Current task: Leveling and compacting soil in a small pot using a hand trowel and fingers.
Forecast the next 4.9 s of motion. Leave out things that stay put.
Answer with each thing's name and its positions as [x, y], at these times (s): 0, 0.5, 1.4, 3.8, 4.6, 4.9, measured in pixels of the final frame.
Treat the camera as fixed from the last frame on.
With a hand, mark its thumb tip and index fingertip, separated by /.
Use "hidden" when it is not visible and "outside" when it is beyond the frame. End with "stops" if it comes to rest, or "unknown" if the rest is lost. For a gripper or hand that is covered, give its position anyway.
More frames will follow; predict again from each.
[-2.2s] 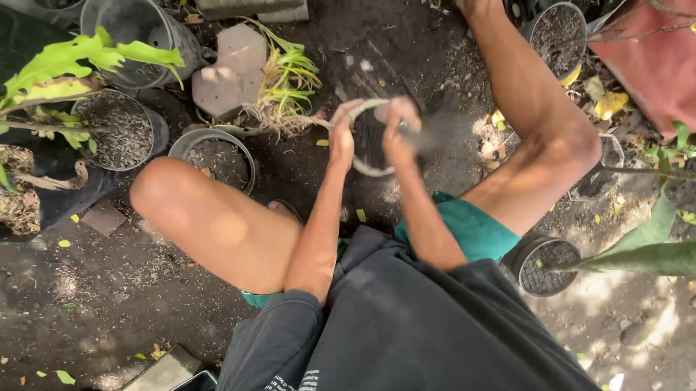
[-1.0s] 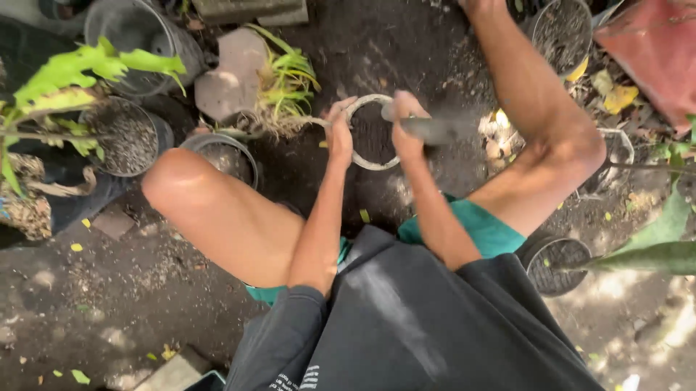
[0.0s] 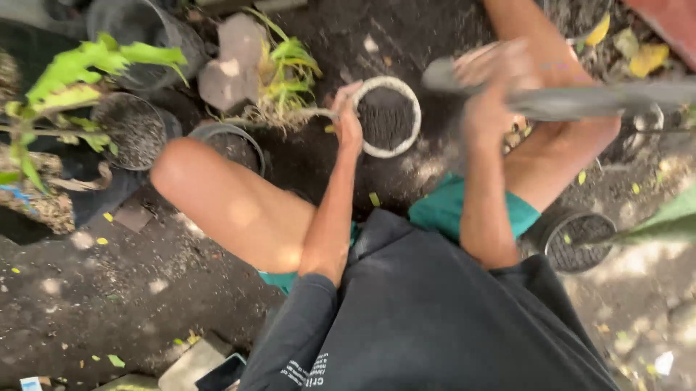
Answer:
metal hand trowel: [549, 100] [557, 86] [471, 81] [458, 127] [497, 124] [540, 105]
uprooted plant with narrow green leaves: [283, 85] [285, 84] [285, 85] [291, 89] [291, 97] [279, 95]
right hand: [503, 59]/[475, 81] [485, 48]/[465, 75] [439, 81]/[430, 80] [439, 110]/[428, 128] [453, 101]/[442, 105] [486, 80]/[471, 101]

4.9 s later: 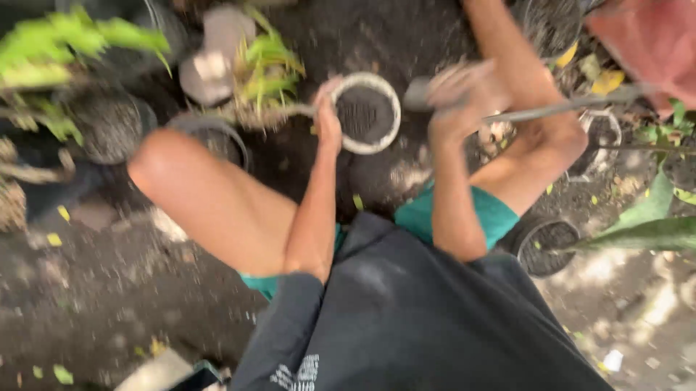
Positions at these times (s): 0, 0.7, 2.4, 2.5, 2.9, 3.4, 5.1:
metal hand trowel: [522, 112] [441, 63] [443, 94] [454, 79] [436, 74] [441, 66] [430, 49]
uprooted plant with narrow green leaves: [264, 81] [259, 82] [285, 112] [280, 102] [272, 109] stops
left hand: [331, 100]/[345, 83] [330, 105]/[343, 84] [352, 111]/[350, 92] [342, 106]/[340, 93] [341, 101]/[342, 91] [339, 102]/[340, 88] [339, 107]/[353, 87]
right hand: [473, 84]/[458, 103] [414, 60]/[404, 73] [437, 64]/[435, 86] [429, 73]/[419, 79] [414, 70]/[400, 74] [408, 62]/[398, 76] [425, 52]/[425, 54]

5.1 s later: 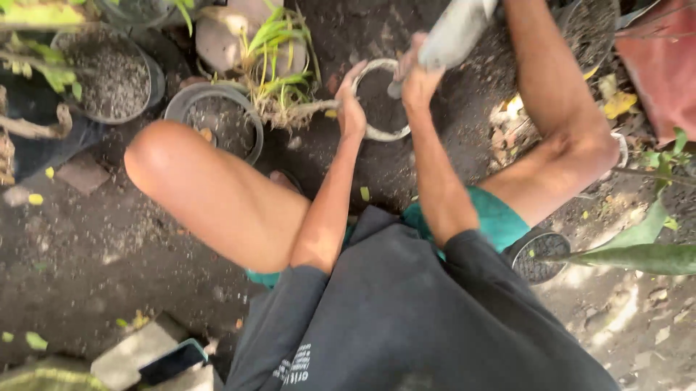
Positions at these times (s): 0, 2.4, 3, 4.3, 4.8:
metal hand trowel: [448, 40] [464, 81] [545, 45] [510, 25] [557, 62]
right hand: [443, 43]/[441, 45] [441, 77]/[422, 96] [519, 18]/[500, 27] [459, 16]/[448, 31] [444, 62]/[441, 66]

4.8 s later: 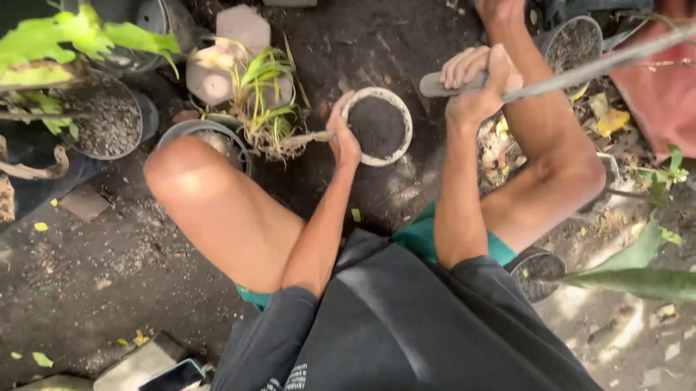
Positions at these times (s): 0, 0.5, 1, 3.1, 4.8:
metal hand trowel: [538, 85] [489, 125] [442, 139] [439, 56] [432, 60]
left hand: [339, 120]/[352, 99] [335, 116]/[349, 99] [341, 111]/[350, 93] [328, 110]/[340, 107] [352, 128]/[341, 105]
right hand: [429, 87]/[426, 91] [470, 106]/[472, 98] [427, 120]/[419, 124] [402, 55]/[392, 77] [384, 61]/[381, 70]

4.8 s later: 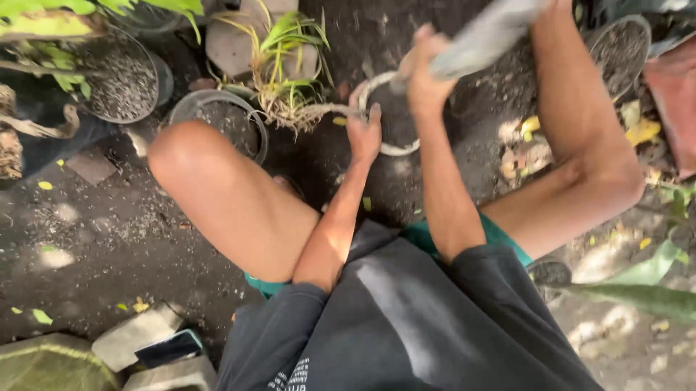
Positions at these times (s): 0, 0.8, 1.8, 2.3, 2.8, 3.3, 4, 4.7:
metal hand trowel: [473, 46] [477, 55] [484, 100] [453, 109] [609, 156] [557, 150] [495, 115] [525, 147]
uprooted plant with narrow green leaves: [284, 74] [293, 74] [287, 82] [289, 82] [320, 62] [310, 65] [312, 67] [316, 75]
left hand: [374, 111]/[366, 85] [380, 112]/[373, 83] [373, 120]/[368, 105] [373, 105]/[375, 89] [382, 88]/[377, 95] [372, 78]/[385, 91] [358, 81]/[387, 90] [356, 85]/[388, 92]
right hand: [421, 40]/[416, 51] [449, 68]/[448, 69] [447, 93]/[436, 102] [419, 95]/[409, 117] [584, 115]/[551, 98] [554, 113]/[529, 114] [453, 101]/[444, 113] [465, 100]/[458, 120]

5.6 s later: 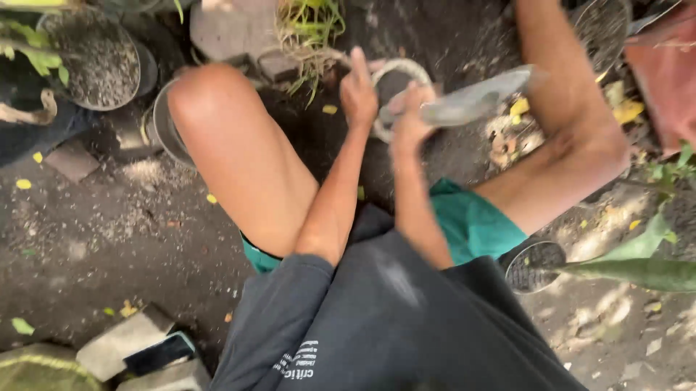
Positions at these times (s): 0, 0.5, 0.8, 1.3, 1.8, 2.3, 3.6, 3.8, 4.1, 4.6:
metal hand trowel: [462, 103] [490, 79] [531, 92] [474, 33] [537, 30] [521, 60] [477, 58] [585, 63] [512, 35] [559, 51]
uprooted plant with narrow green leaves: [309, 35] [305, 33] [306, 41] [297, 22] [296, 36] [296, 18] [298, 32] [296, 26] stops
left hand: [353, 55]/[379, 65] [353, 53]/[380, 62] [352, 56]/[377, 63] [348, 54]/[374, 63] [345, 56]/[371, 65] [344, 59]/[368, 71] [337, 55]/[363, 70] [334, 52]/[359, 64] [336, 51]/[361, 68] [332, 55]/[357, 73]
right hand: [441, 91]/[429, 95] [445, 71]/[437, 91] [473, 49]/[465, 57] [429, 40]/[425, 61] [469, 8]/[458, 21] [439, 46]/[443, 61] [440, 52]/[434, 66] [540, 21]/[500, 39] [450, 21]/[448, 43] [472, 27]/[463, 38]

